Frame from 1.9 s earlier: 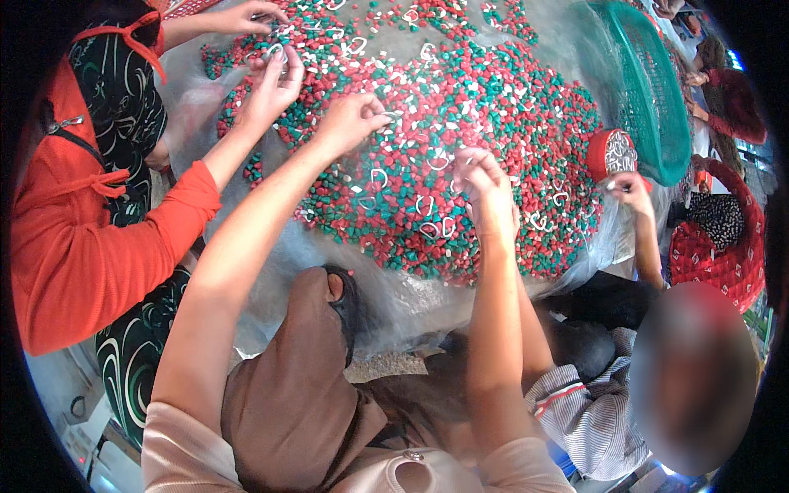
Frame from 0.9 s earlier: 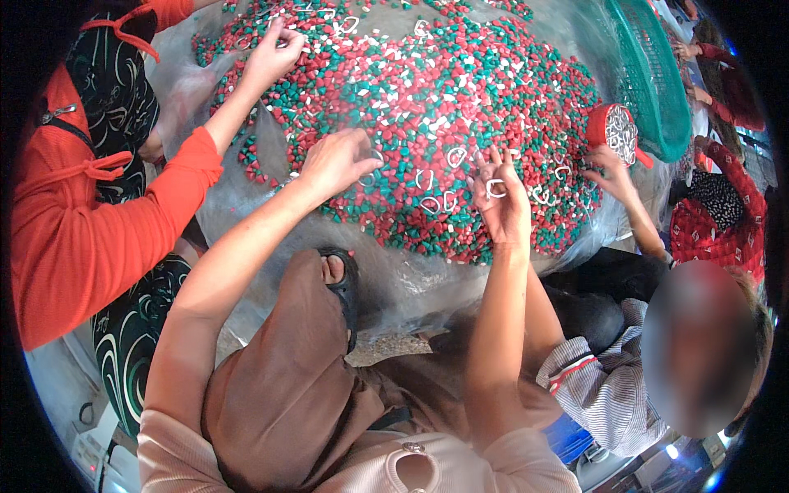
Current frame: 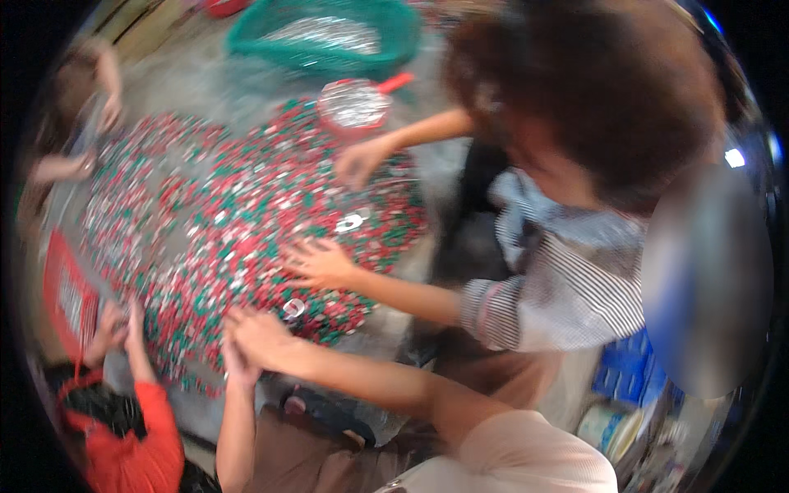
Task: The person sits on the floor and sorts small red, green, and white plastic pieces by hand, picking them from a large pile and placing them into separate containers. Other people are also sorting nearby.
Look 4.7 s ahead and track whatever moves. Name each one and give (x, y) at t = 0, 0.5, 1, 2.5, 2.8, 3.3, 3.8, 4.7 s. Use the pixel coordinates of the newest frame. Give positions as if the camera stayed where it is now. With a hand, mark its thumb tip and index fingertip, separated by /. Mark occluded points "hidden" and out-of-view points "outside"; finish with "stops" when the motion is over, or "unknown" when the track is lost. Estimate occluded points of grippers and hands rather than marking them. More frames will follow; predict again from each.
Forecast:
bunch of silver metal D-rings: hidden hidden hidden (258, 355) (256, 352) (247, 354) (248, 351) (264, 336)
left hand: (226, 326)/(247, 313) (246, 342)/(247, 343) (254, 347)/(244, 341) (239, 336)/(254, 337) (237, 336)/(252, 335) (228, 338)/(242, 335) (223, 333)/(240, 328) (227, 340)/(228, 331)
right hand: (244, 337)/(237, 323) (308, 310)/(308, 296) (300, 305)/(296, 299) (287, 320)/(285, 308) (279, 322)/(273, 307) (274, 313)/(267, 299) (247, 340)/(237, 327) (256, 303)/(240, 314)

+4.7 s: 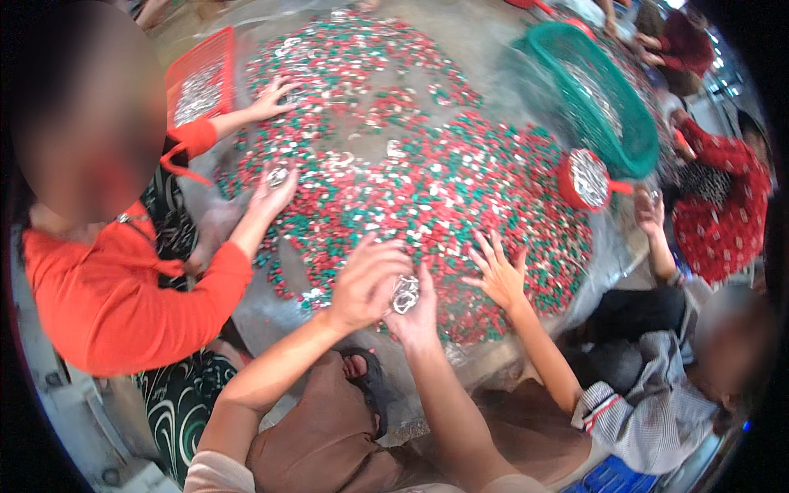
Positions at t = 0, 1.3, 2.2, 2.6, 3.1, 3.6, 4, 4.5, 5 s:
bunch of silver metal D-rings: (404, 293) (584, 169) hidden hidden hidden hidden hidden hidden hidden
left hand: (399, 278)/(404, 271) (319, 263)/(327, 266) (321, 248)/(328, 250) (324, 240)/(320, 217) (334, 254)/(334, 233) (339, 243)/(340, 230) (326, 243)/(325, 230) (318, 236)/(306, 213) (288, 187)/(272, 173)
right hand: (423, 264)/(401, 259) (590, 163)/(596, 166) (497, 185)/(499, 168) (379, 260)/(374, 238) (383, 255)/(375, 234) (390, 253)/(381, 233) (387, 255)/(379, 234) (384, 257)/(379, 237) (383, 259)/(377, 241)

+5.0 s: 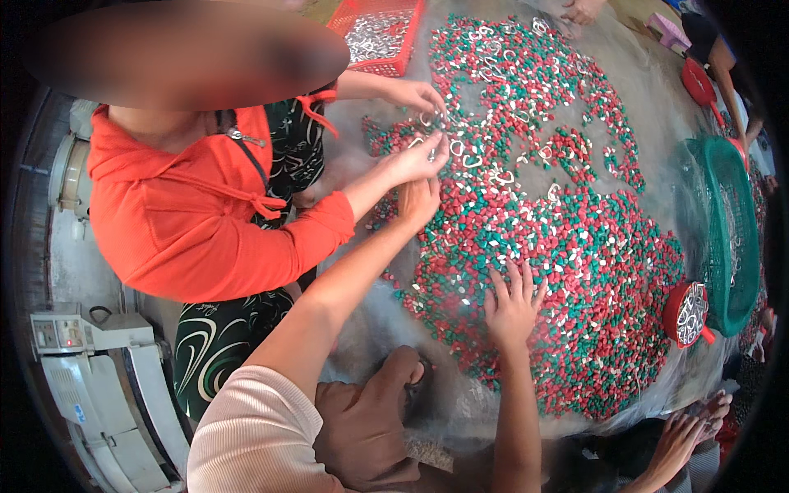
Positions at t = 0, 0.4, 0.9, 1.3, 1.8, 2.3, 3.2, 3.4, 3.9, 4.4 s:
left hand: (433, 174)/(423, 152) (420, 133)/(431, 127) (556, 220)/(565, 202) (559, 321)/(560, 320) (541, 261)/(558, 237) (478, 290)/(485, 272) (508, 266)/(523, 240) (502, 275)/(513, 260) (472, 276)/(478, 262) (462, 288)/(467, 274)
right hand: (492, 290)/(496, 271) (492, 293)/(497, 274) (491, 291)/(495, 272) (489, 310)/(494, 294) (531, 269)/(541, 247) (540, 248)/(549, 227) (530, 260)/(543, 243) (527, 260)/(540, 243) (535, 254)/(546, 237) (541, 243)/(551, 225)

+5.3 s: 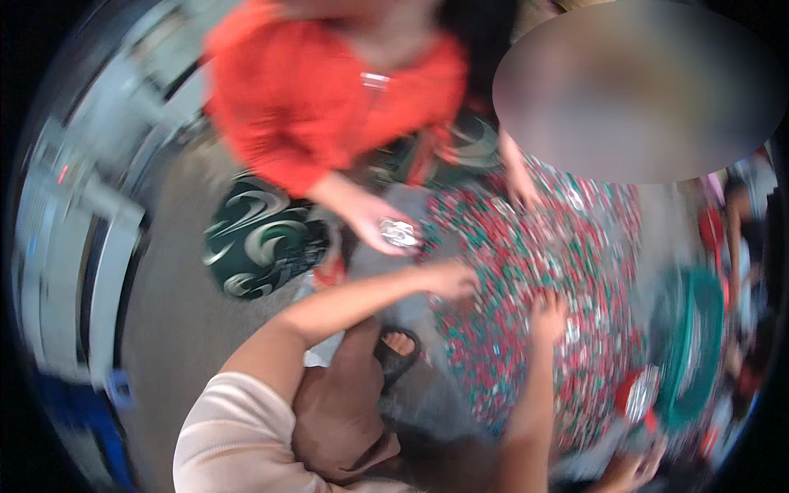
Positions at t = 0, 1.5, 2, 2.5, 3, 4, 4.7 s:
small bunch of silver metal D-rings: hidden (544, 370) (553, 385) (526, 373) (540, 381) hidden hidden
left hand: (474, 293)/(481, 287) (552, 289)/(553, 296) (530, 324)/(532, 317) (546, 354)/(552, 348) (529, 338)/(536, 338) (529, 332)/(529, 333) (526, 335)/(527, 337)
right hand: (541, 300)/(552, 291) (556, 379)/(554, 377) (561, 384)/(563, 377) (551, 370)/(547, 361) (558, 377)/(555, 372) unknown

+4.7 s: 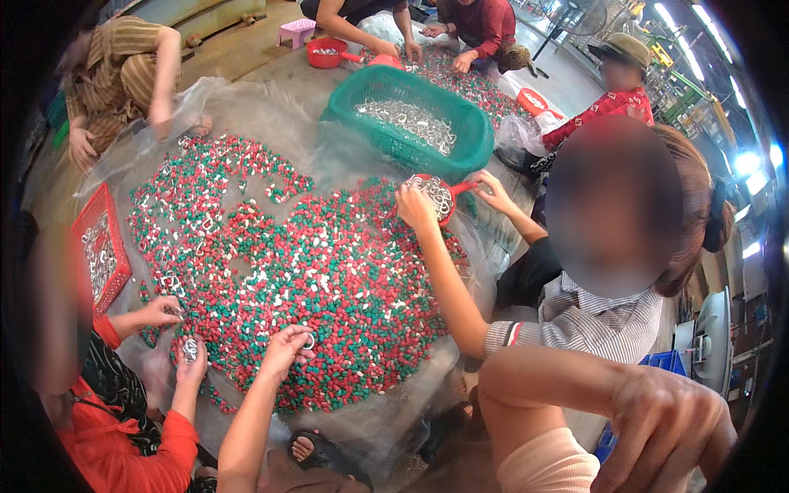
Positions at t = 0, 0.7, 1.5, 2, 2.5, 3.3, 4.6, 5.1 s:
single silver metal D-ring: (307, 340) (313, 320) (337, 309) (337, 313) (336, 312) (396, 291) hidden hidden
left hand: (305, 334)/(310, 331) (310, 323)/(310, 319) (132, 150)/(121, 142) (62, 174)/(61, 173) (143, 206)/(140, 199) (323, 345)/(324, 320) (362, 394)/(379, 387) (354, 326)/(364, 313)

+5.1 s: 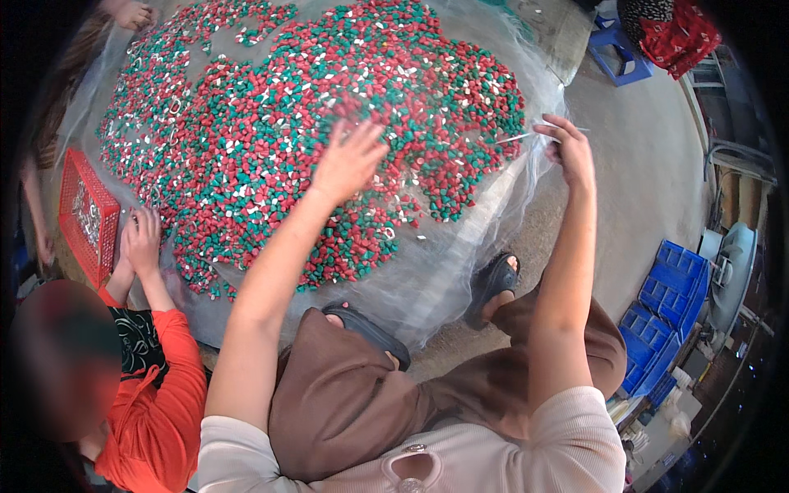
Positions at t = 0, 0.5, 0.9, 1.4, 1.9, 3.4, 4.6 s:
clear plastic sheet: (314, 148) (323, 164) (322, 168) (334, 180) (320, 186) (322, 194) (294, 134)
left hand: (376, 167)/(387, 149) (377, 209)/(387, 196) (404, 269)/(423, 257) (461, 297)/(471, 295) (453, 299)/(465, 284) (418, 296)/(425, 285) (398, 242)/(400, 230)
right hand: (553, 131)/(546, 118) (505, 211)/(518, 194) (533, 198)/(544, 202) (567, 183)/(568, 197) (551, 164)/(555, 181) (520, 162)/(536, 183) (537, 136)/(544, 152)

